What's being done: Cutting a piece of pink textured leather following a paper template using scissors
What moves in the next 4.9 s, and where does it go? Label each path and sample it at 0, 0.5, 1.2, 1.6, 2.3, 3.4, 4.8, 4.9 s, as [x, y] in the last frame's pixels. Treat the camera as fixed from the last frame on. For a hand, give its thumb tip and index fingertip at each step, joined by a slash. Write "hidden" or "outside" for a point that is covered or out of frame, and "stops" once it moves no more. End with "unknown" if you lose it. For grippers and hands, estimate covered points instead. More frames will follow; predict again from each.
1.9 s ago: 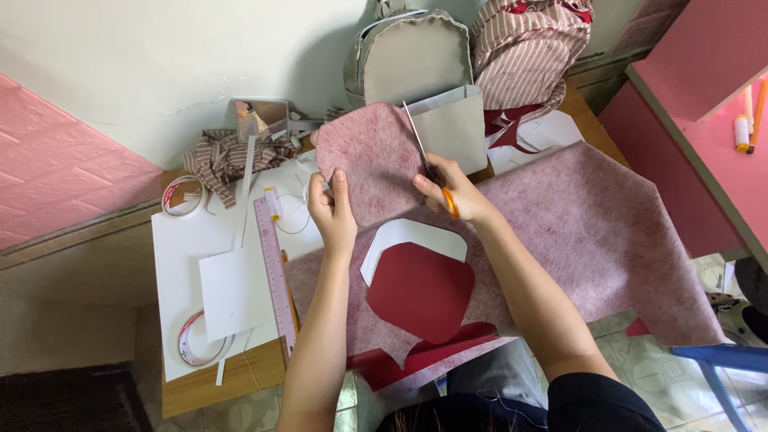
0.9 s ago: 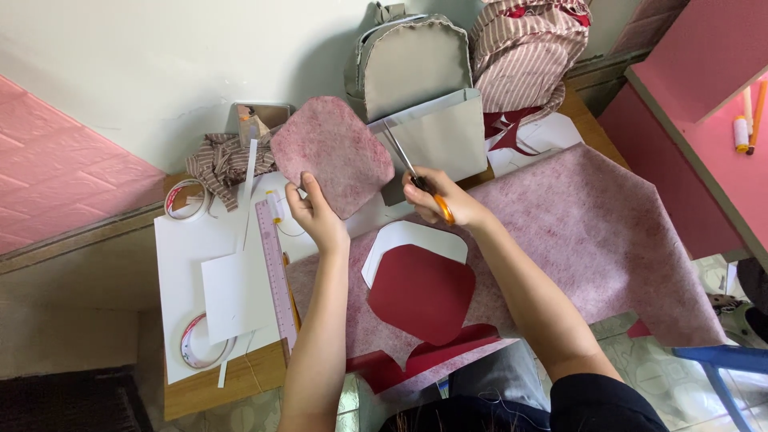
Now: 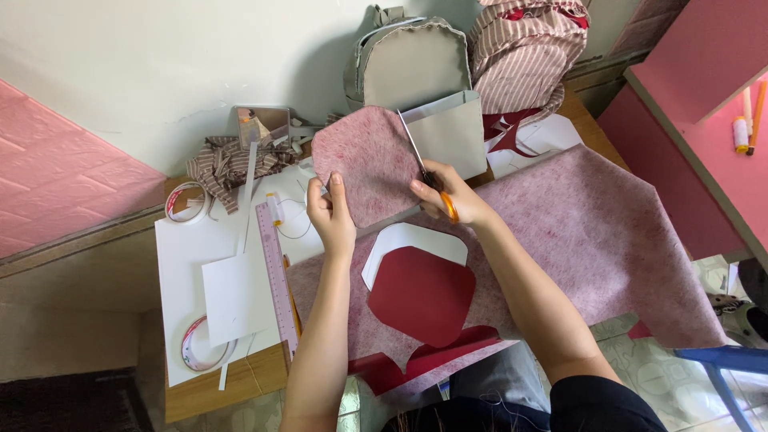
orange-handled scissors: [425, 170] [426, 171] [429, 165] [432, 164] [431, 163] [438, 158] stops
left hand: [334, 180]/[338, 190] [335, 181]/[338, 187] [340, 181]/[344, 186] [346, 181]/[348, 191] [346, 181]/[348, 192] [344, 182]/[346, 191] [338, 183]/[345, 183] [354, 183]/[351, 179]
right hand: [411, 183]/[412, 187] [413, 181]/[410, 183] [416, 175]/[410, 175] [418, 173]/[413, 170] [417, 172]/[411, 165] [429, 164]/[425, 171] [417, 168]/[423, 163] [416, 166]/[423, 161]

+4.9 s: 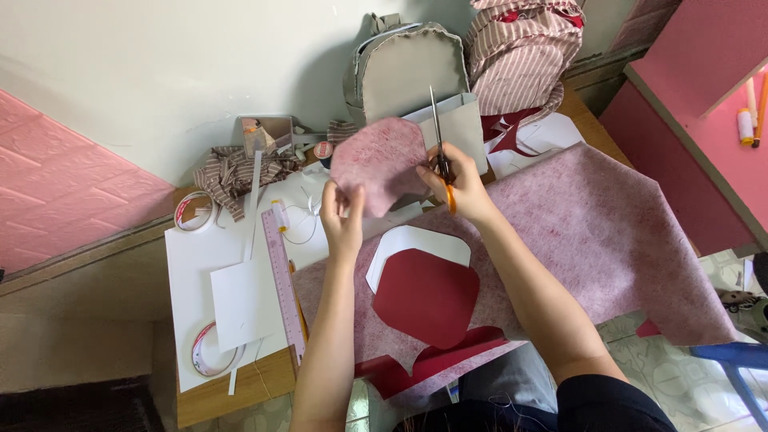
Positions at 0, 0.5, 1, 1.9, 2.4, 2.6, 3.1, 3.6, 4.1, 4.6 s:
small rounded pink leather piece with red reverse: [379, 166] [388, 198] [383, 183] [410, 151] [409, 147] [406, 144] [369, 129] [337, 127] stops
orange-handled scissors: [440, 154] [446, 154] [444, 152] [475, 140] [475, 139] [473, 139] [459, 147] [414, 175] stops
left hand: [357, 187]/[354, 184] [363, 186]/[366, 192] [357, 185]/[361, 188] [395, 197]/[387, 190] [391, 192]/[391, 196] [388, 190]/[388, 194] [367, 183]/[370, 185] [355, 180]/[355, 181] [361, 184]/[360, 184] [361, 184]/[359, 184]
right hand: [418, 169]/[424, 163] [423, 168]/[423, 154] [417, 169]/[422, 156] [444, 140]/[455, 142] [444, 141]/[454, 143] [443, 143]/[453, 146] [439, 150]/[433, 152] [402, 193]/[394, 191] [396, 201]/[394, 195] [396, 197]/[392, 191]

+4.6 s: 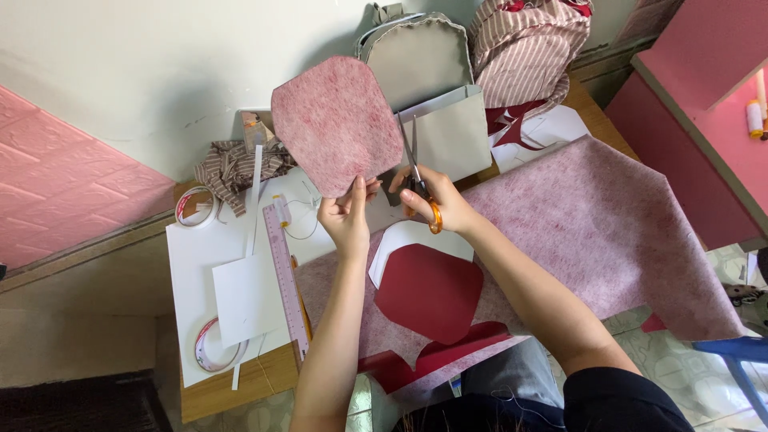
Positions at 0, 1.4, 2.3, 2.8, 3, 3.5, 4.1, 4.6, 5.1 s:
small rounded pink leather piece with red reverse: [337, 126] [347, 135] [347, 137] [335, 140] [313, 151] [323, 150] [328, 152] [331, 153] [334, 156]

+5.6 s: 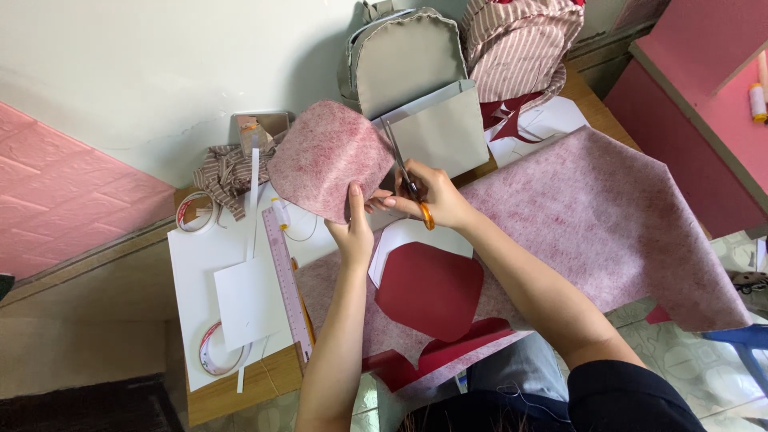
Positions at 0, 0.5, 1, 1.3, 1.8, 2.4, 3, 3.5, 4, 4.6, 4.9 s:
right hand: [389, 201]/[400, 185] [388, 201]/[400, 187] [389, 199]/[400, 187] [389, 199]/[400, 187] [392, 198]/[400, 188] [391, 197]/[401, 187] [392, 198]/[402, 188] [391, 196]/[401, 188] [391, 195]/[401, 188] [391, 194]/[401, 187] [396, 186]/[406, 181]

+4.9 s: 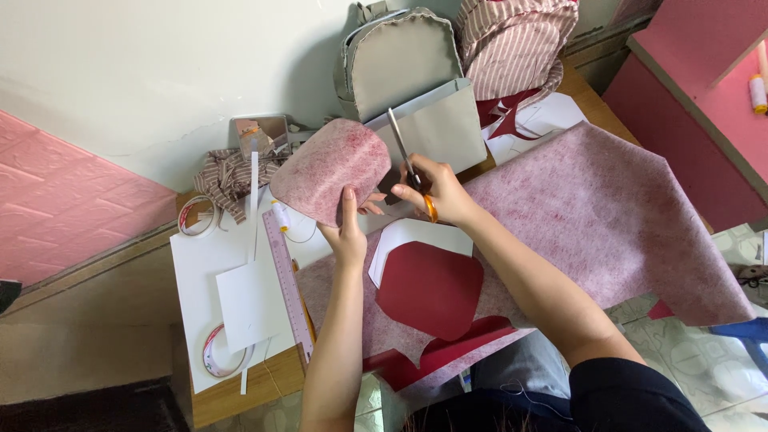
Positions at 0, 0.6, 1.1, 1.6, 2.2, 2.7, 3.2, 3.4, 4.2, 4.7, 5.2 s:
small rounded pink leather piece with red reverse: [331, 170] [349, 169] [382, 158] [383, 156] [339, 143] [332, 145] [340, 145] [340, 146] [339, 151] [352, 153] [373, 152]
orange-handled scissors: [410, 167] [442, 137] [455, 128] [449, 135] [434, 145] [410, 170] [410, 168] [410, 167] [414, 163] [425, 153] [440, 142]
left hand: [353, 188]/[364, 191] [365, 186]/[384, 201] [392, 182]/[405, 203] [389, 182]/[390, 199] [354, 177]/[362, 183] [344, 179]/[358, 186] [350, 180]/[362, 188] [351, 180]/[363, 191] [346, 181]/[361, 193] [366, 186]/[374, 200] [383, 187]/[378, 186]
right hand: [394, 186]/[404, 181] [421, 146]/[420, 142] [423, 142]/[435, 127] [421, 148]/[430, 130] [407, 158]/[416, 143] [396, 188]/[401, 185] [396, 188]/[401, 183] [397, 187]/[401, 183] [396, 184]/[401, 168] [399, 175]/[403, 159] [412, 161]/[418, 148]

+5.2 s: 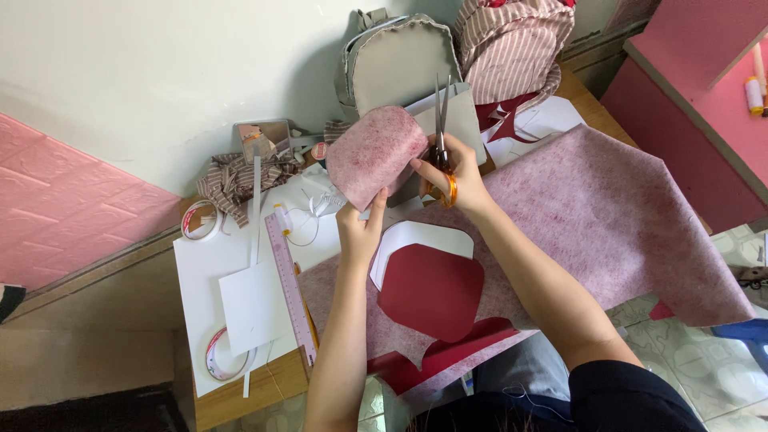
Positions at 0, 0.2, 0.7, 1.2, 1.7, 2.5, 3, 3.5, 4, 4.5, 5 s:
orange-handled scissors: [440, 145] [440, 143] [440, 143] [431, 149] [424, 157] [421, 161] [425, 155] [429, 150] [430, 151] [435, 151] [440, 147]
left hand: [384, 189]/[379, 189] [388, 184]/[369, 171] [358, 182]/[353, 180] [356, 182]/[352, 180] [366, 185]/[364, 175] [389, 184]/[365, 163] [374, 181]/[349, 169] [371, 182]/[344, 168] [369, 181]/[353, 162] [359, 181]/[332, 168] [365, 182]/[339, 160]
right hand: [413, 163]/[419, 151] [419, 159]/[423, 147] [423, 160]/[428, 145] [414, 165]/[417, 154] [408, 175]/[408, 157] [404, 180]/[403, 158] [406, 172]/[408, 157] [411, 165]/[412, 150] [411, 168]/[412, 153] [412, 165]/[415, 153] [416, 159]/[420, 151]

